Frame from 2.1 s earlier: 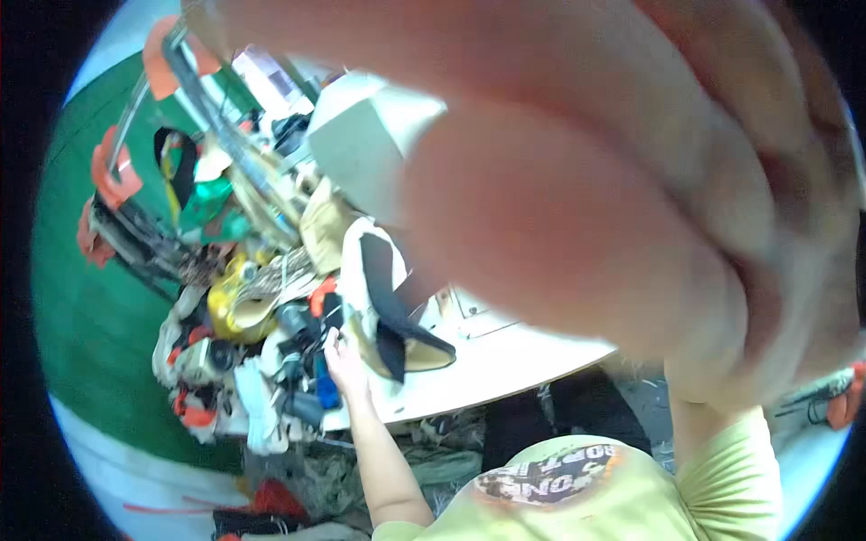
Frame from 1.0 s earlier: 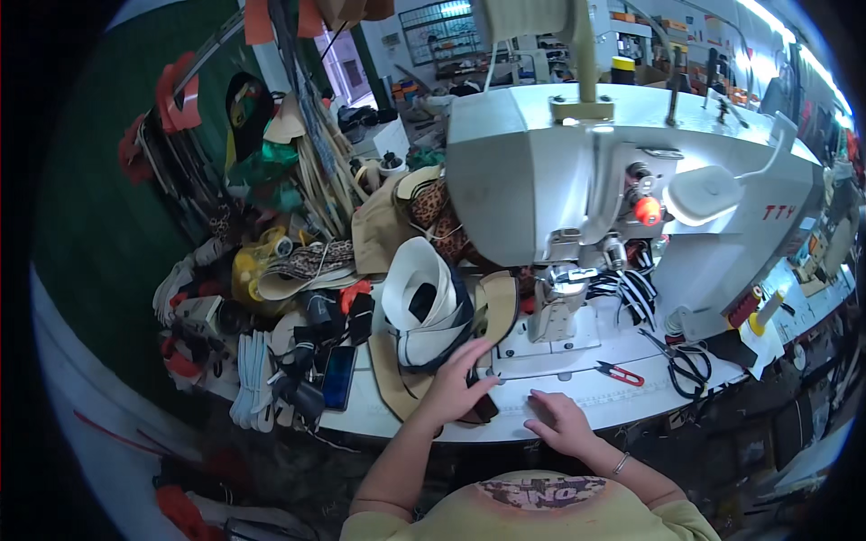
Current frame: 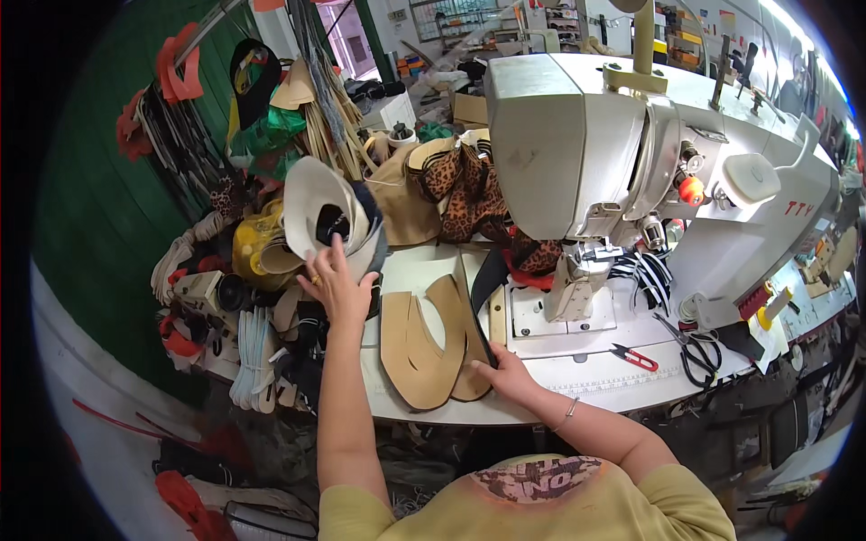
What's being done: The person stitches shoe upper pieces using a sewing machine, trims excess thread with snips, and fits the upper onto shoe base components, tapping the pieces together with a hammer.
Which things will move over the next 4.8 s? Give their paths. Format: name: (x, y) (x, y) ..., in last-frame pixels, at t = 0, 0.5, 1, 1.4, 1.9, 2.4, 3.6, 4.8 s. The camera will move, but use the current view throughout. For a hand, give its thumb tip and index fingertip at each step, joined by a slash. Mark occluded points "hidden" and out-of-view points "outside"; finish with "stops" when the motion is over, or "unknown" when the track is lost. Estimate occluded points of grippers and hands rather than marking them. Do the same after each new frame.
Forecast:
stack of white shoe uppers: (333, 223) (366, 255) stops
black and tan shoe upper piece: (476, 311) (461, 315) (425, 330) (426, 339) (426, 339) (423, 323) (504, 298) (485, 326)
black and tan shoe upper piece: (419, 379) (419, 379) (419, 379) (400, 377) (417, 391) (499, 399) stops
left hand: (368, 274)/(334, 237) (454, 347)/(446, 325) (389, 310)/(389, 286) (478, 375)/(470, 346) (504, 396)/(493, 370) (480, 299)/(466, 286) (527, 318)/(520, 307) (504, 381)/(498, 373)
right hand: (472, 367)/(476, 345) (527, 411)/(521, 386) (617, 372)/(626, 351) (633, 325)/(636, 307) (626, 243)/(623, 236) (486, 300)/(484, 292) (551, 298)/(551, 298) (552, 303)/(554, 300)

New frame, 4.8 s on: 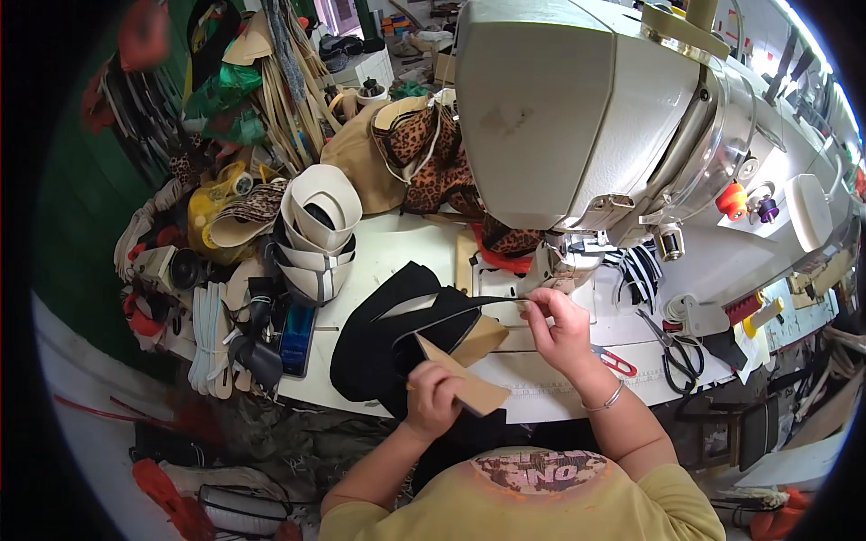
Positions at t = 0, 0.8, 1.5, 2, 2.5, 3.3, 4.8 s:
black and tan shoe upper piece: (440, 345) (425, 299) (489, 341) (498, 325) (506, 336) (512, 348) (513, 358)
black-handled scissors: (675, 354) (675, 354) (675, 354) (675, 354) (675, 344) (557, 388) (645, 340)
left hand: (468, 387)/(460, 381) (456, 365)/(466, 357) (482, 332)/(478, 323) (484, 313)/(483, 301) (489, 329)/(476, 322) (498, 331)/(483, 326) (504, 347)/(497, 340)
right hand: (529, 303)/(531, 300) (469, 261)/(468, 248) (519, 313)/(512, 315) (609, 365)/(610, 355) (664, 356)/(672, 341) (547, 412)/(533, 361) (644, 352)/(654, 328)

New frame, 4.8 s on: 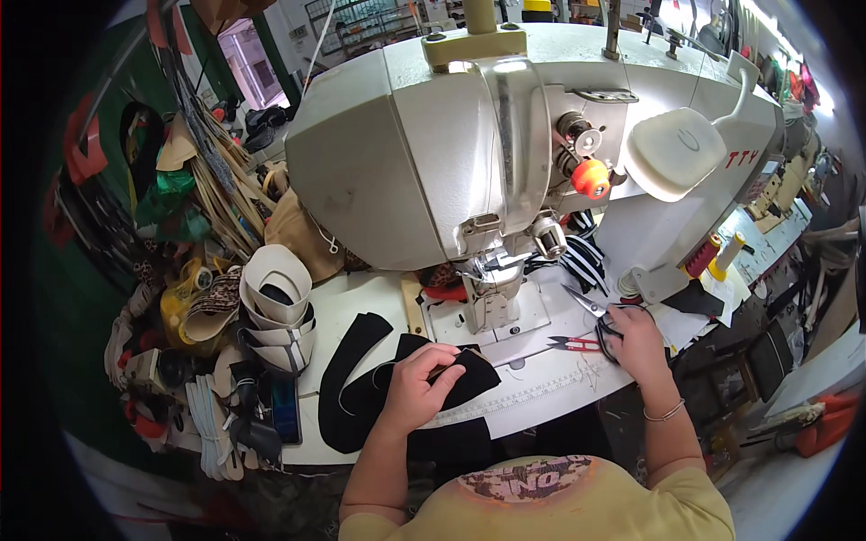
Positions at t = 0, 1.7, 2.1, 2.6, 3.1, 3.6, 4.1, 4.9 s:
black and tan shoe upper piece: (453, 379) (447, 338) (451, 308) (453, 305) (454, 303) (455, 306) (454, 304) (444, 288)
black-handled scissors: (602, 322) (621, 325) stops
left hand: (461, 370)/(452, 365) (466, 308)/(462, 307) (459, 280)/(465, 266) (462, 279)/(465, 262) (460, 276)/(463, 253) (464, 281)/(467, 269) (462, 291)/(459, 266) (444, 262)/(437, 239)
right hand: (613, 331)/(614, 305) (484, 320)/(490, 311) (486, 290)/(500, 288) (565, 296)/(576, 297) (648, 290)/(654, 293) (556, 310)/(558, 309) (483, 312)/(480, 320) (537, 296)/(533, 296)

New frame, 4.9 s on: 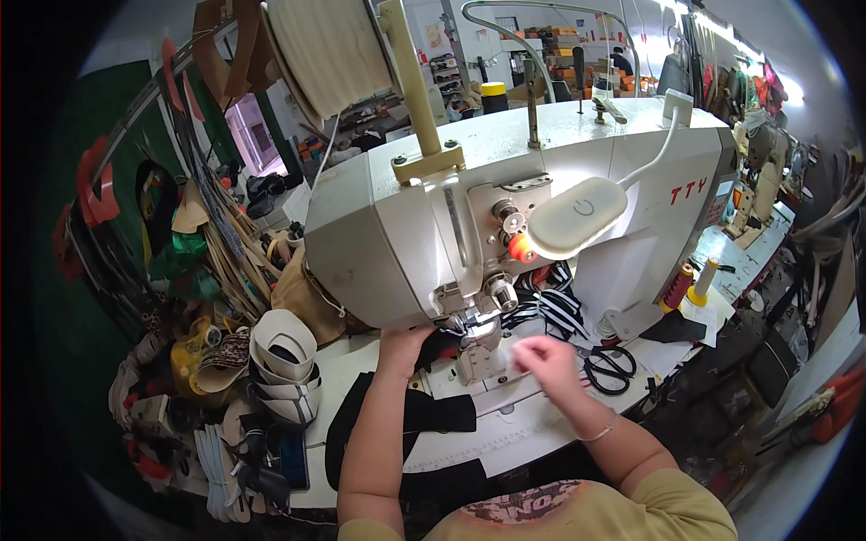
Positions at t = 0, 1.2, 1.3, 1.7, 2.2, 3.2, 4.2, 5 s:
black and tan shoe upper piece: (436, 346) (371, 376) (353, 389) (386, 445) (407, 449) (400, 341) (403, 402) (403, 402)
black and tan shoe upper piece: (341, 426) (341, 426) (341, 426) (341, 426) (341, 426) (341, 426) (341, 426) (361, 474)
red thread snips: hidden (559, 393) (559, 394) (561, 387) (487, 388) (487, 392) (461, 416) (495, 376)
left hand: (435, 323)/(428, 304) (377, 307)/(373, 297) (362, 318)/(361, 314) (393, 399)/(414, 401) (425, 411)/(442, 409) (415, 347)/(408, 326) (421, 455)/(396, 433) (354, 504)/(333, 448)
right hand: (519, 348)/(516, 348) (567, 393)/(566, 390) (568, 395)/(566, 391) (573, 394)/(566, 385) (500, 389)/(492, 373) (486, 400)/(483, 386) (479, 413)/(467, 404) (506, 380)/(501, 370)

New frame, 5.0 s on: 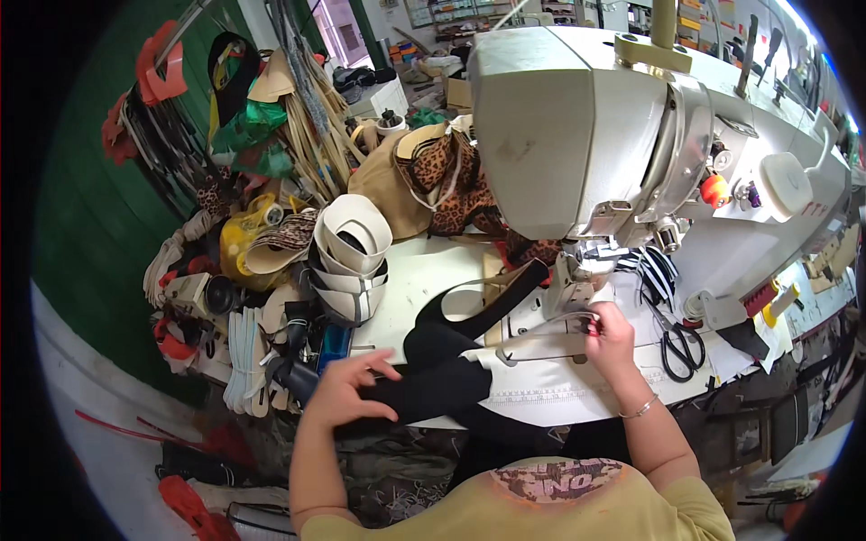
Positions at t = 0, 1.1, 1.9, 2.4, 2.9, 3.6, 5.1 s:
black and tan shoe upper piece: (514, 433) (482, 410) (453, 382) (506, 372) (550, 347) (568, 355) (598, 256)
black and tan shoe upper piece: (413, 390) (387, 329) stops
red thread snips: (587, 318) (593, 349) (587, 339) (582, 342) (594, 344) (587, 352) (601, 284)
left hand: (394, 422)/(390, 354) (534, 434)/(554, 408) (511, 433)/(522, 417) (520, 383)/(535, 372) (540, 358)/(531, 351) (543, 359)/(535, 354) (547, 266)/(552, 244)
right hand: (589, 325)/(588, 313) (587, 351)/(585, 340) (580, 335)/(577, 326) (568, 341)/(567, 335) (569, 350)/(561, 344) (564, 359)/(558, 355) (575, 290)/(572, 297)

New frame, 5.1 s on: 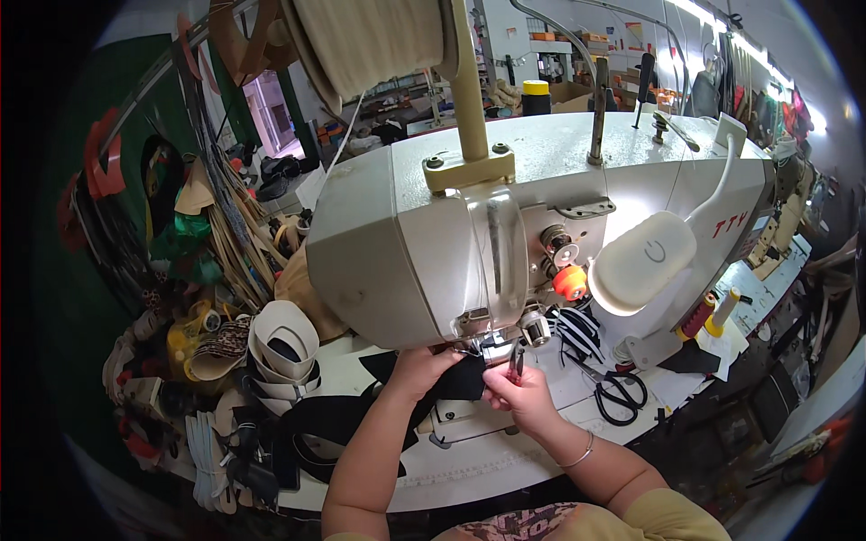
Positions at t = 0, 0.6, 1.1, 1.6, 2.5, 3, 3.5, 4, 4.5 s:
black and tan shoe upper piece: (453, 379) (459, 375) (461, 373) (462, 376) (459, 375) (450, 369) (442, 368) (440, 368) (345, 319)
red thread snips: (516, 362) (660, 350) (642, 357) (595, 370) (511, 375) (509, 361) (664, 340) (632, 371) (569, 414)
left hand: (461, 355)/(463, 332) (459, 353)/(459, 332) (464, 353)/(461, 331) (465, 352)/(463, 334) (461, 355)/(462, 334) (448, 343)/(452, 329) (441, 337)/(425, 312) (447, 382)/(444, 339) (327, 290)/(330, 282)
right hand: (490, 374)/(489, 380) (657, 354)/(659, 343) (649, 365)/(648, 351) (597, 376)/(596, 368) (482, 385)/(482, 395) (477, 365)/(474, 373) (651, 334)/(653, 331) (635, 367)/(635, 356) (567, 414)/(559, 403)

